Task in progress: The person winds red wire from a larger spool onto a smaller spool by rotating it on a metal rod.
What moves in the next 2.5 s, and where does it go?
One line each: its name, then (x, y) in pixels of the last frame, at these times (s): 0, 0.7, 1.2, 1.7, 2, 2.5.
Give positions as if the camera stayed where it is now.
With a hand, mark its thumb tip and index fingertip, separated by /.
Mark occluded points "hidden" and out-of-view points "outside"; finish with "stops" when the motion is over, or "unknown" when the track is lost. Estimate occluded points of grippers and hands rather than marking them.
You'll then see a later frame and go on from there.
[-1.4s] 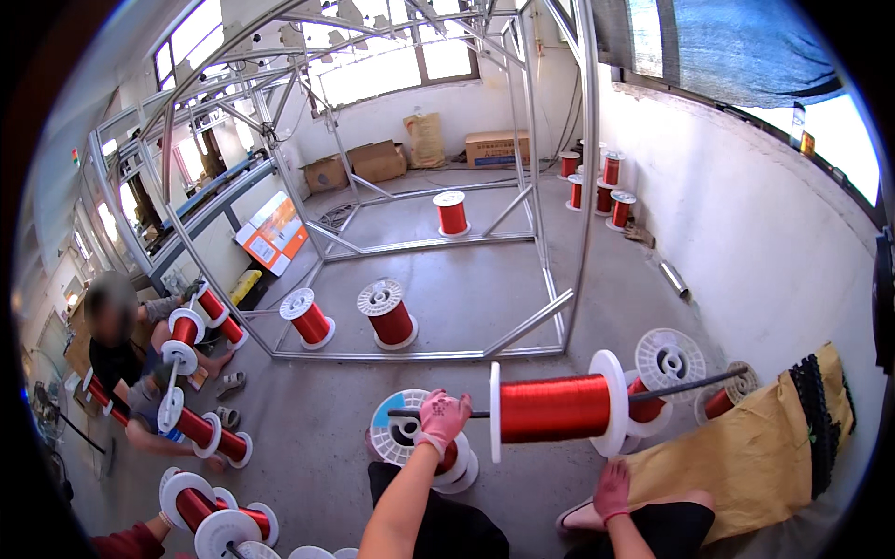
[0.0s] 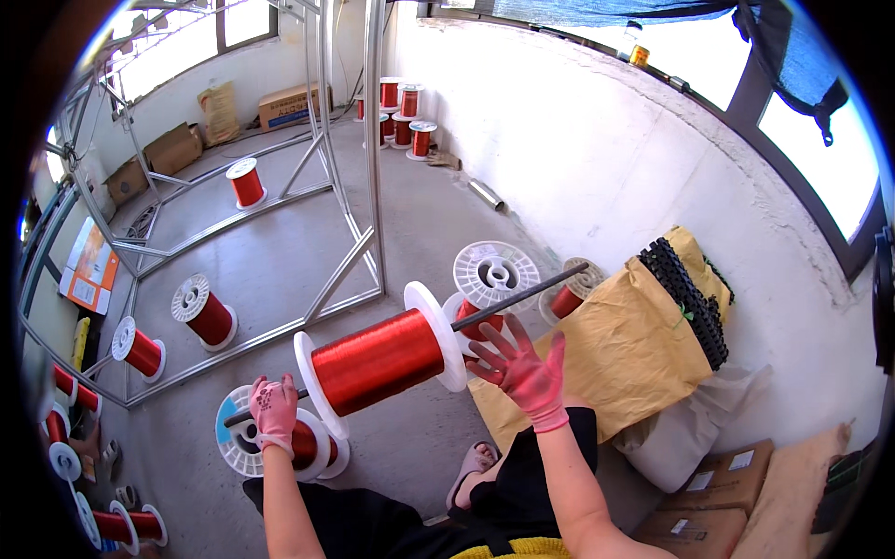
right hand: (564, 331)/(508, 314) (613, 341)/(518, 296) (593, 321)/(522, 283) (429, 281)/(443, 263) (431, 324)/(442, 309) (481, 384)/(492, 367)

